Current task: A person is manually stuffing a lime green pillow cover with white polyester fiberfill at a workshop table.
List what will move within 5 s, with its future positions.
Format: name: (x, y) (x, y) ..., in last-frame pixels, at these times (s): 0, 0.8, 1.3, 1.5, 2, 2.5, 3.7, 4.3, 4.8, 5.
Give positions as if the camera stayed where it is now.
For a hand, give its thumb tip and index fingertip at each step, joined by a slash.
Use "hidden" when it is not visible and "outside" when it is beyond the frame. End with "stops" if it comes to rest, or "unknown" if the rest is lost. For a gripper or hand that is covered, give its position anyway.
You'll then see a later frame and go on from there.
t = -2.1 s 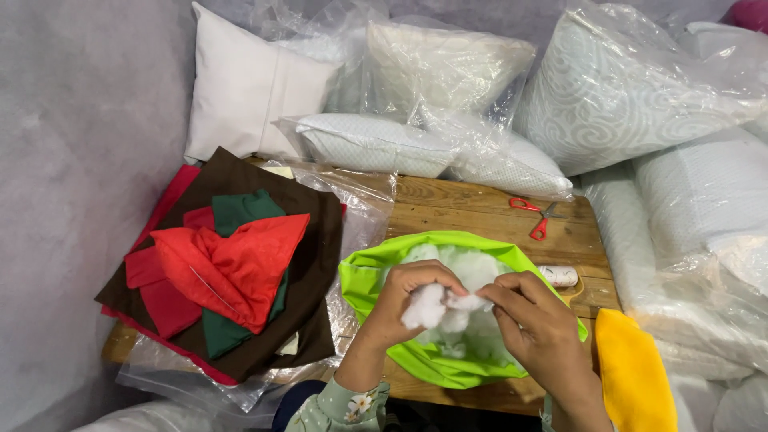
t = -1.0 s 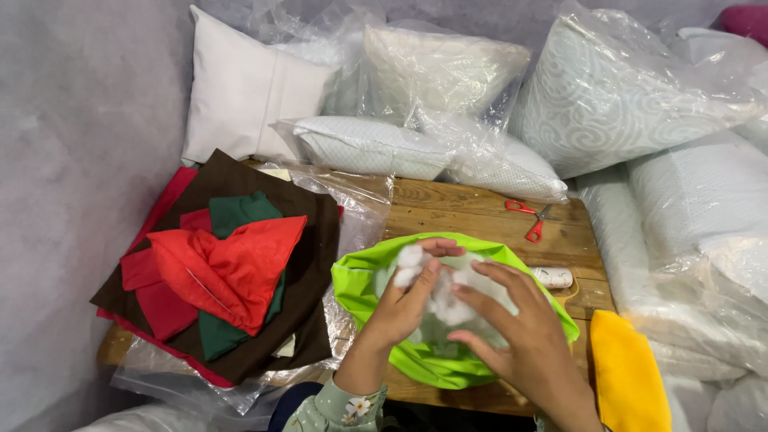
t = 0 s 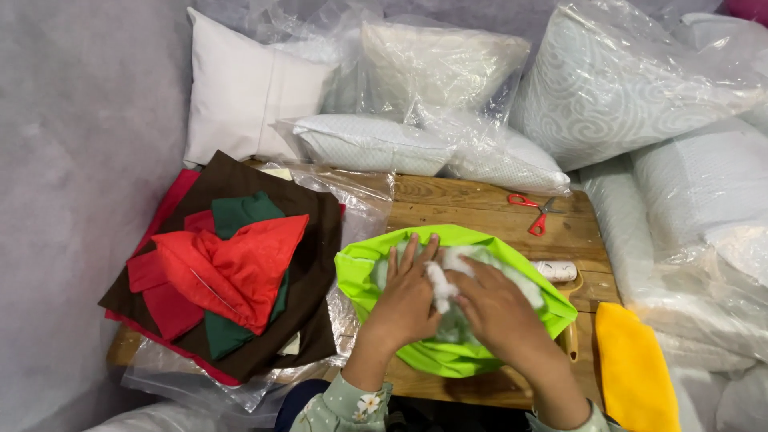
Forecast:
lime green pillow cover: (454, 300) (458, 307) (476, 300) (478, 306) (487, 337) (481, 325) (491, 329) (478, 308) (462, 304) (462, 304)
left hand: (437, 308)/(447, 249) (375, 261)/(361, 234) (356, 251)/(377, 231) (343, 259)/(351, 223) (324, 272)/(315, 235) (369, 279)/(361, 264) (419, 313)/(425, 263) (433, 293)/(423, 233) (409, 286)/(407, 252) (397, 277)/(397, 251)
right hand: (459, 302)/(455, 281) (590, 274)/(577, 266) (609, 308)/(581, 286) (622, 320)/(608, 309) (659, 306)/(648, 301) (627, 299)/(619, 274) (571, 342)/(571, 291) (444, 321)/(439, 307) (508, 331)/(493, 301) (569, 329)/(564, 318)

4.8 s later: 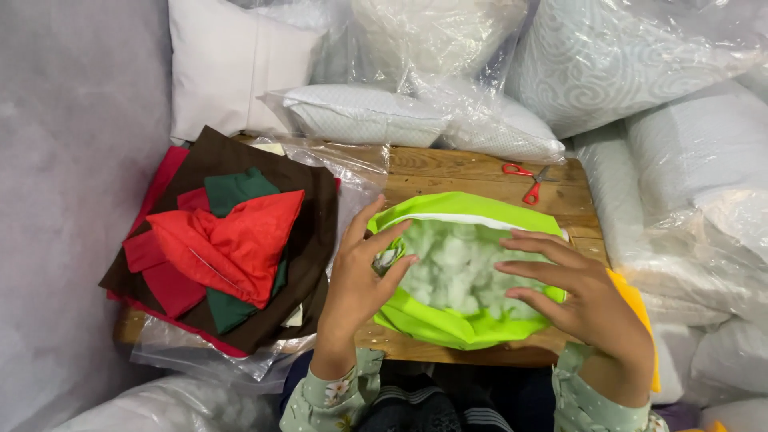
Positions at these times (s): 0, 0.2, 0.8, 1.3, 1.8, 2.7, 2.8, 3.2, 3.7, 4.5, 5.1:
lime green pillow cover: (468, 271) (468, 271) (458, 249) (471, 275) stops
handful of white fiberfill: hidden hidden hidden hidden outside (362, 407) (430, 338) (427, 252) (432, 250) (448, 240) (425, 254)
left hand: (414, 256)/(410, 223) (402, 248)/(401, 221) outside/(326, 424) outside outside outside/(338, 371) (437, 334)/(420, 306) (430, 268)/(435, 234) (440, 247)/(453, 227) (427, 251)/(444, 213) (415, 235)/(407, 208)
right hand: (512, 296)/(497, 268) (573, 291)/(568, 282) (476, 333)/(446, 322) outside outside (380, 386)/(374, 362) (458, 335)/(462, 308) (489, 267)/(481, 259) (505, 297)/(474, 272) (540, 234)/(520, 220) (460, 323)/(444, 313)

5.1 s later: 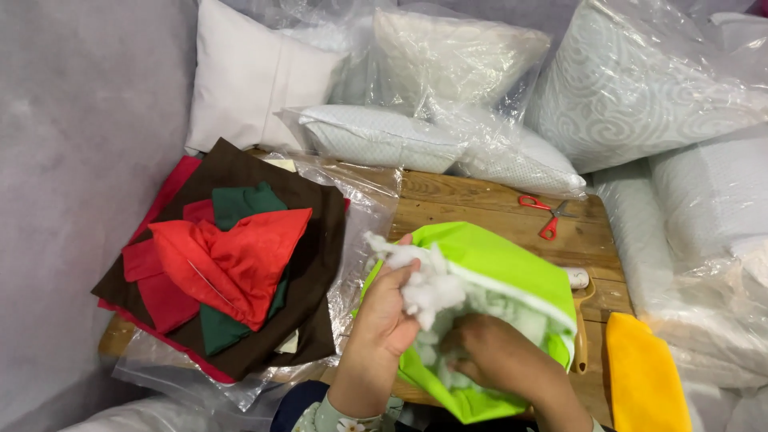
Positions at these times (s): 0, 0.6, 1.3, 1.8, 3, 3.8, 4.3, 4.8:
handful of white fiberfill: (426, 286) (449, 296) (375, 265) (393, 287) (465, 315) (451, 300) (464, 332) (385, 290)
left hand: (418, 265)/(411, 236) (467, 291)/(459, 246) (401, 254)/(389, 236) (404, 268)/(395, 247) (482, 314)/(497, 284) (434, 306)/(450, 281) (465, 325)/(478, 316) (379, 271)/(381, 282)
right hand: (459, 365)/(443, 352) (485, 348)/(471, 320) (495, 307)/(496, 280) (490, 318)/(501, 321) (499, 317)/(492, 307) (472, 318)/(461, 301) (498, 325)/(490, 316) (599, 316)/(614, 314)

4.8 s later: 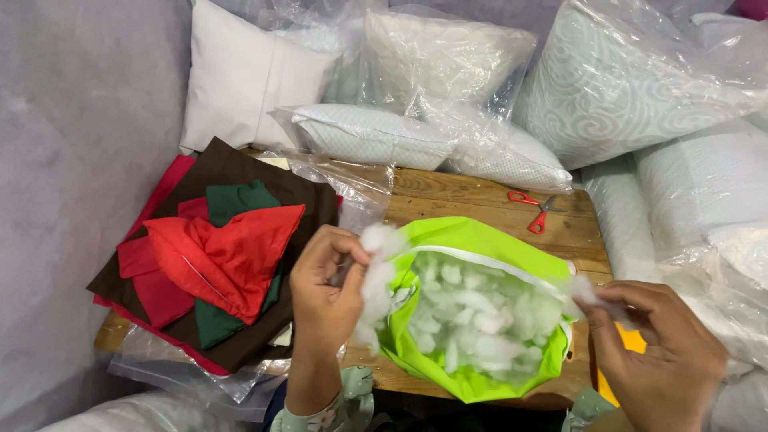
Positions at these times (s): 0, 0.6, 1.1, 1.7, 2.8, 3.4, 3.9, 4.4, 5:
handful of white fiberfill: (376, 276) (435, 300) (442, 305) (420, 300) (395, 280) (467, 299) (450, 286) (466, 306) hidden
left hand: (370, 257)/(371, 268) (448, 291)/(454, 277) (436, 301)/(448, 298) (430, 268)/(432, 263) (420, 281)/(422, 260) (442, 307)/(462, 285) (421, 291)/(433, 292) (395, 307)/(431, 286) (403, 309)/(381, 310)
right hand: (583, 297)/(597, 295) (487, 307)/(496, 275) (557, 301)/(541, 303) (478, 299)/(458, 284) (563, 300)/(561, 297) (490, 324)/(501, 299) (533, 304)/(508, 286) (540, 310)/(539, 278) (574, 313)/(586, 325)

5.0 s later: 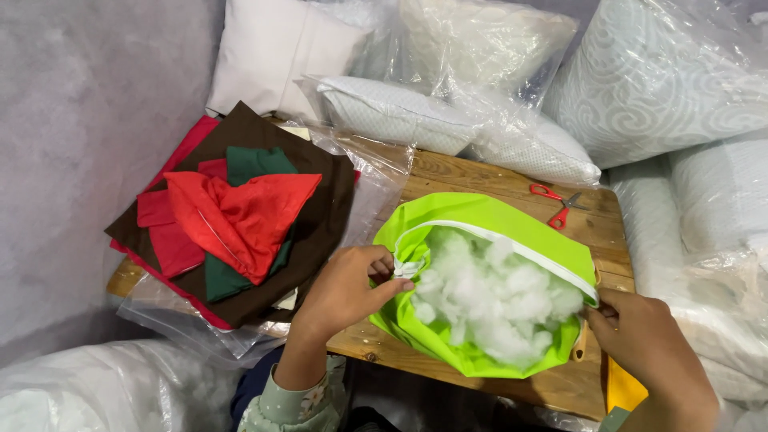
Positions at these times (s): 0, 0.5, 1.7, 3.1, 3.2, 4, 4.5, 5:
lime green pillow cover: (482, 286) (535, 304) (548, 322) (532, 345) (528, 343) (532, 335) (544, 339) (544, 341)
left hand: (411, 284)/(389, 284) (368, 246)/(350, 227) (387, 279)/(392, 244) (492, 332)/(498, 280) (488, 333)/(506, 283) (482, 293)/(485, 292) (493, 314)/(490, 296) (494, 308)/(497, 307)
right hand: (589, 311)/(601, 326) (728, 303)/(730, 295) (755, 304)/(761, 288) (513, 353)/(520, 337) (485, 348)/(505, 324) (495, 300)/(488, 283) (509, 312)/(496, 303) (498, 319)/(500, 312)

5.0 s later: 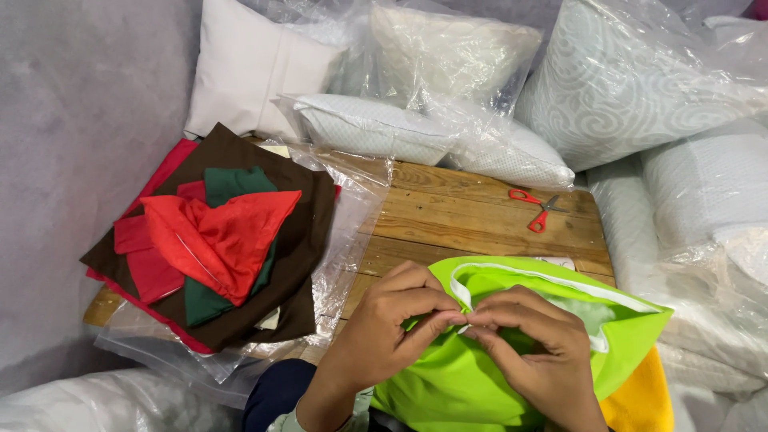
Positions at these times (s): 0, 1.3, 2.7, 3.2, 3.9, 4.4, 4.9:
lime green pillow cover: (510, 346) (515, 355) (521, 356) (516, 356) (510, 361) (386, 321) (427, 321)
left hand: (460, 315)/(463, 315) (483, 370)/(455, 342) (475, 358)/(449, 358) (461, 368)/(430, 369) (326, 341)/(298, 363) (381, 322)/(355, 240) (428, 282)/(434, 272)
right hand: (468, 326)/(468, 319) (490, 339)/(494, 343) (483, 339)/(481, 346) (486, 339)/(485, 344) (663, 293)/(651, 297) (466, 352)/(482, 302) (483, 307)/(492, 288)

